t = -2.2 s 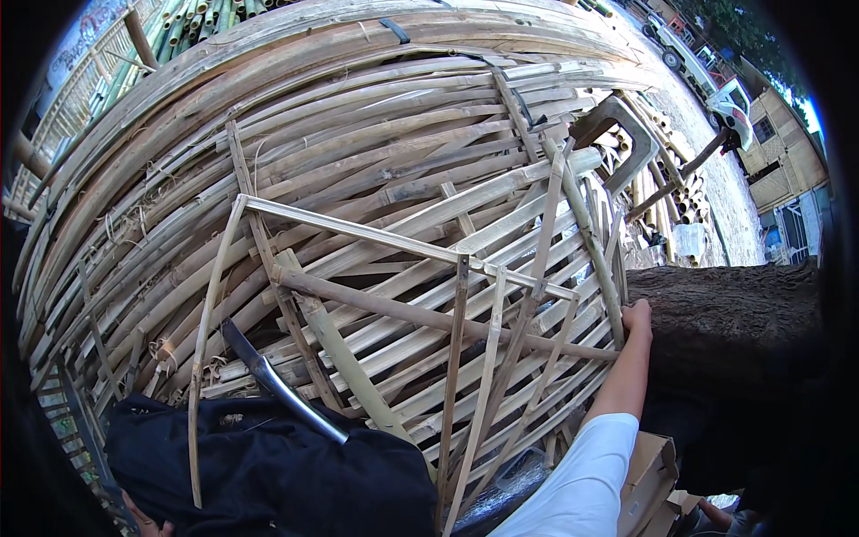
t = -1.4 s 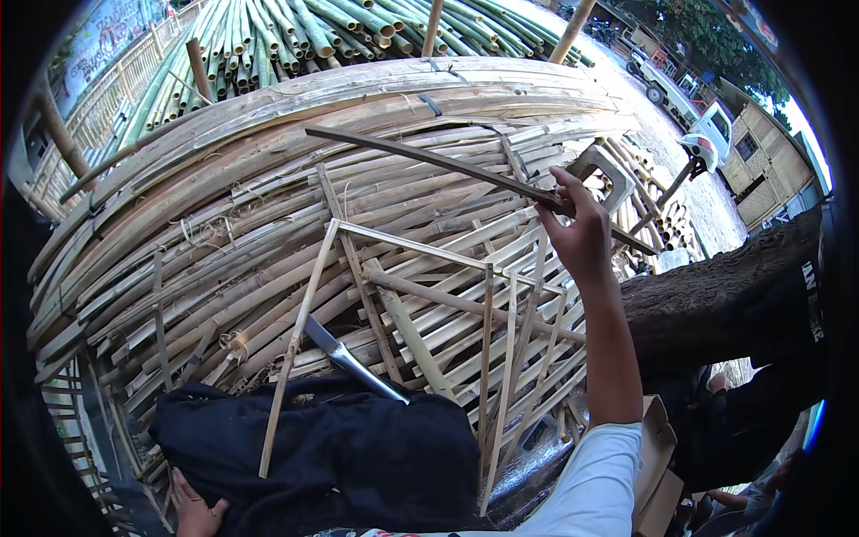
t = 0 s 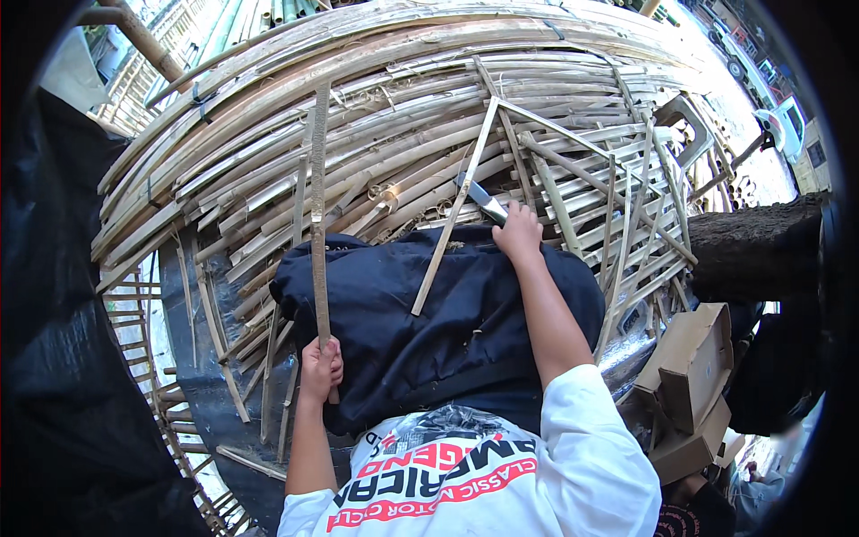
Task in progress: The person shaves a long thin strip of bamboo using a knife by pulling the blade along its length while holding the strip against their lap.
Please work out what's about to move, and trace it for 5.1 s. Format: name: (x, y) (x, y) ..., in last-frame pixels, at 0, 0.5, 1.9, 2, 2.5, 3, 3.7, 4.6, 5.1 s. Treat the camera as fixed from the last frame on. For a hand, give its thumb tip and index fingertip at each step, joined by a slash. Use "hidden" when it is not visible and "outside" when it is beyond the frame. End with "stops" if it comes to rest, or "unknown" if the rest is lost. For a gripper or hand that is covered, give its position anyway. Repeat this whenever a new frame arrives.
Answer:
long thin bamboo strip: (318, 228) (331, 222) (474, 179) (472, 181) (465, 201) (482, 209) (487, 211) (499, 220) (513, 231)
knife with metal handle: (494, 211) (498, 213) (459, 279) (497, 225) (485, 253) (541, 182) (490, 278) (535, 222) (529, 262)
left hand: (332, 338)/(336, 353) (331, 331)/(333, 354) (434, 340)/(417, 341) (437, 339)/(422, 344) (439, 339)/(421, 340) (434, 329)/(427, 342) (451, 333)/(436, 339) (487, 338)/(454, 338) (493, 348)/(464, 344)
right hand: (500, 228)/(512, 209) (510, 232)/(521, 221) (495, 279)/(501, 259) (517, 243)/(526, 235) (507, 269)/(517, 257) (554, 217)/(567, 211) (516, 289)/(527, 278) (563, 245)/(569, 236) (562, 264)/(569, 250)

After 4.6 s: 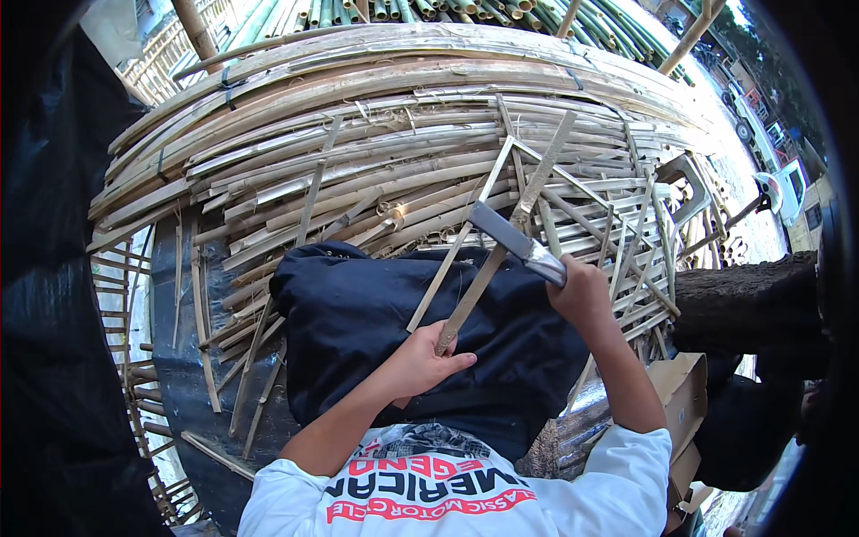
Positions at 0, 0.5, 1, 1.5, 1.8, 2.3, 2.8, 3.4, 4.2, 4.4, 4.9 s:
long thin bamboo strip: (502, 248) (514, 259) (517, 267) (536, 262) (503, 264) (490, 264) (374, 279) (377, 288) (369, 278) (376, 269) (372, 279)
knife with metal handle: (533, 255) (523, 292) (562, 258) (544, 307) (588, 228) (568, 267) (404, 270) (527, 151) (545, 132) (436, 234) (555, 107)
left hand: (478, 356)/(447, 353) (483, 366)/(456, 359) (490, 374)/(457, 369) (492, 377)/(463, 368) (489, 370)/(460, 361) (418, 365)/(403, 382) (333, 374)/(324, 390) (340, 376)/(330, 389) (337, 368)/(333, 381) (329, 365)/(327, 388) (325, 362)/(321, 392)
right hand: (556, 279)/(562, 272) (553, 298)/(561, 285) (586, 279)/(590, 273) (564, 301)/(572, 292) (600, 253)/(608, 253) (559, 302)/(576, 296) (416, 291)/(435, 273) (524, 165)/(543, 183) (542, 146)/(567, 162) (436, 251)/(468, 240) (550, 117)/(576, 150)

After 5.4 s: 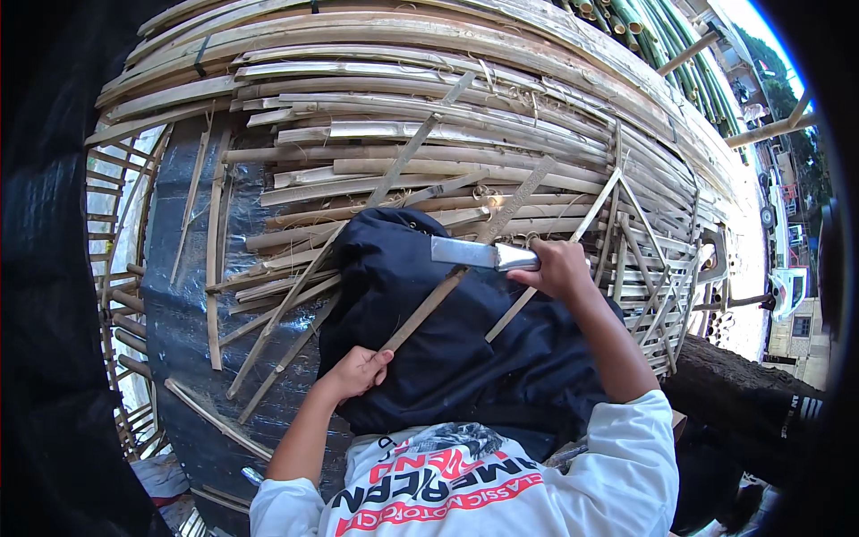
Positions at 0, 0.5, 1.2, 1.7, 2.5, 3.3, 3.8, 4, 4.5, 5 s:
long thin bamboo strip: (463, 268) (454, 263) (450, 271) (456, 273) (443, 260) (447, 286) (443, 290) (443, 290) (450, 299) (450, 298)
knife with metal handle: (506, 258) (496, 264) (486, 256) (500, 265) (639, 182) (576, 290) (564, 316) (586, 308) (530, 339) (543, 328)
left hand: (391, 351)/(378, 385) (385, 352)/(374, 388) (394, 355)/(380, 376) (396, 359)/(378, 376) (387, 350)/(369, 365) (369, 354)/(344, 362) (373, 353)/(346, 370) stops
right hand: (508, 274)/(543, 260) (507, 283)/(540, 269) (495, 272)/(532, 266) (511, 281)/(543, 271) (636, 189)/(631, 218) (577, 308)/(561, 314) (568, 332)/(558, 344) (586, 323)/(572, 334) (537, 356)/(529, 366) (540, 350)/(530, 360)

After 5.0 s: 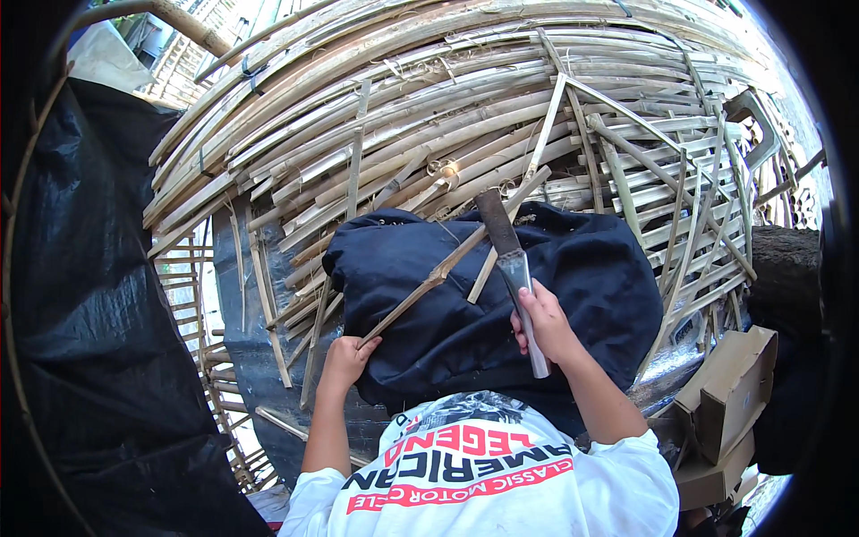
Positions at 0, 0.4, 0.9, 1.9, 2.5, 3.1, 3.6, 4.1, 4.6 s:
long thin bamboo strip: (440, 273) (439, 276) (438, 268) (436, 266) (434, 263) (432, 273) (428, 264) (428, 257) (420, 258)
knife with metal handle: (514, 271) (485, 302) (482, 285) (513, 260) (499, 272) (481, 297) (479, 296) (483, 290) (475, 285)
right hand: (515, 296)/(513, 309) (500, 312)/(499, 326) (498, 298)/(501, 308) (517, 280)/(519, 287) (500, 295)/(505, 304) (491, 311)/(497, 326) (488, 307)/(494, 321) (495, 300)/(496, 313) (485, 297)/(486, 310)

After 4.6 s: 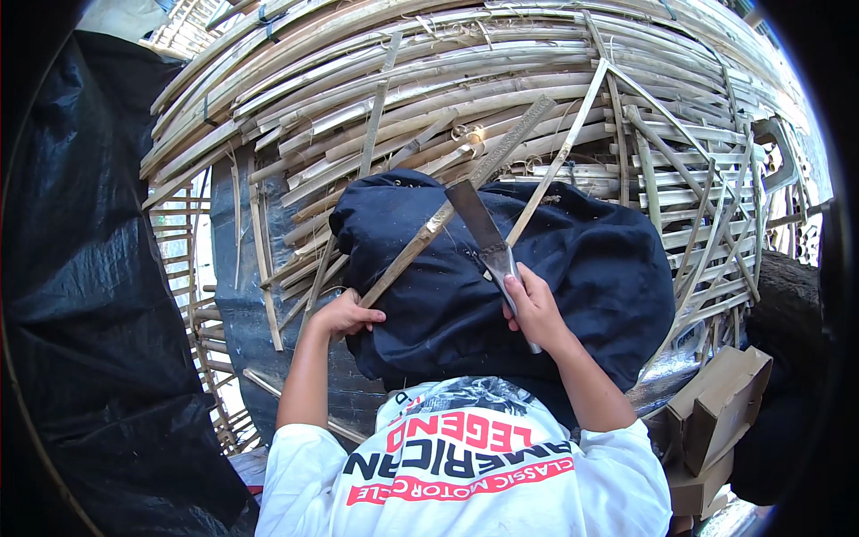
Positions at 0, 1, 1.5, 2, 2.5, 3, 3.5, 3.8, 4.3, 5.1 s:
long thin bamboo strip: (435, 224) (437, 223) (434, 228) (427, 230) (423, 226) (423, 228) (427, 230) (423, 236) (418, 233) (414, 168)
knife with metal handle: (497, 260) (534, 208) (490, 250) (476, 265) (473, 257) (475, 279) (495, 241) (484, 258) (480, 262) (522, 259)
left hand: (386, 316)/(367, 320) (385, 314)/(368, 321) (387, 312)/(367, 323) (384, 312)/(367, 321) (380, 313)/(368, 320) (382, 311)/(370, 322) (375, 309)/(365, 320) (373, 310)/(365, 323) (370, 309)/(364, 320) (363, 278)/(362, 314)
right hand: (506, 275)/(504, 288) (529, 226)/(528, 237) (503, 261)/(501, 275) (492, 266)/(494, 278) (485, 268)/(487, 283) (491, 285)/(480, 313) (499, 260)/(508, 255) (487, 276)/(492, 270) (481, 277)/(492, 280) (508, 286)/(513, 292)

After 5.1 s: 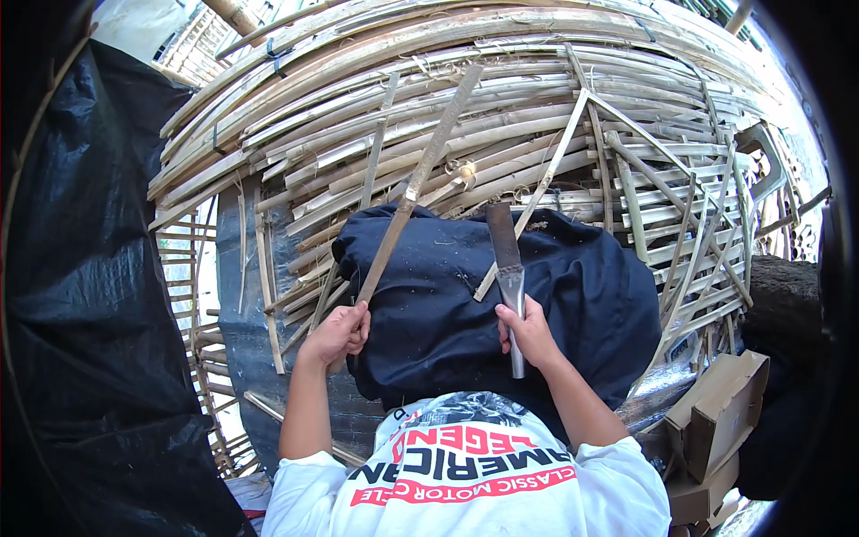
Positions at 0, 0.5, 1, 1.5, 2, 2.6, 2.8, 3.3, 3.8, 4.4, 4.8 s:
long thin bamboo strip: (409, 200) (349, 225) (441, 299) (430, 280) (424, 233) (410, 235) (409, 234) (414, 228) (419, 236) (422, 231) (420, 226)
knife with metal handle: (510, 282) (527, 271) (581, 262) (570, 180) (439, 274) (433, 248) (435, 226) (429, 240) (485, 117) (524, 83) (502, 160)
left hand: (362, 301)/(361, 335) (461, 258)/(481, 242) (409, 324)/(399, 290) (370, 336)/(370, 335) (391, 327)/(383, 360) (395, 325)/(391, 353) (395, 324)/(390, 351) (396, 325)/(391, 353) (401, 323)/(397, 351) (400, 320)/(393, 351) (394, 321)/(386, 353)
right hand: (497, 306)/(503, 312) (501, 304)/(512, 288) (571, 290)/(587, 284) (565, 203)/(579, 187) (463, 282)/(463, 265) (464, 242)/(464, 235) (469, 217)/(470, 213) (464, 237)/(464, 229) (515, 119)/(518, 120) (546, 93)/(551, 89) (504, 188)/(515, 184)

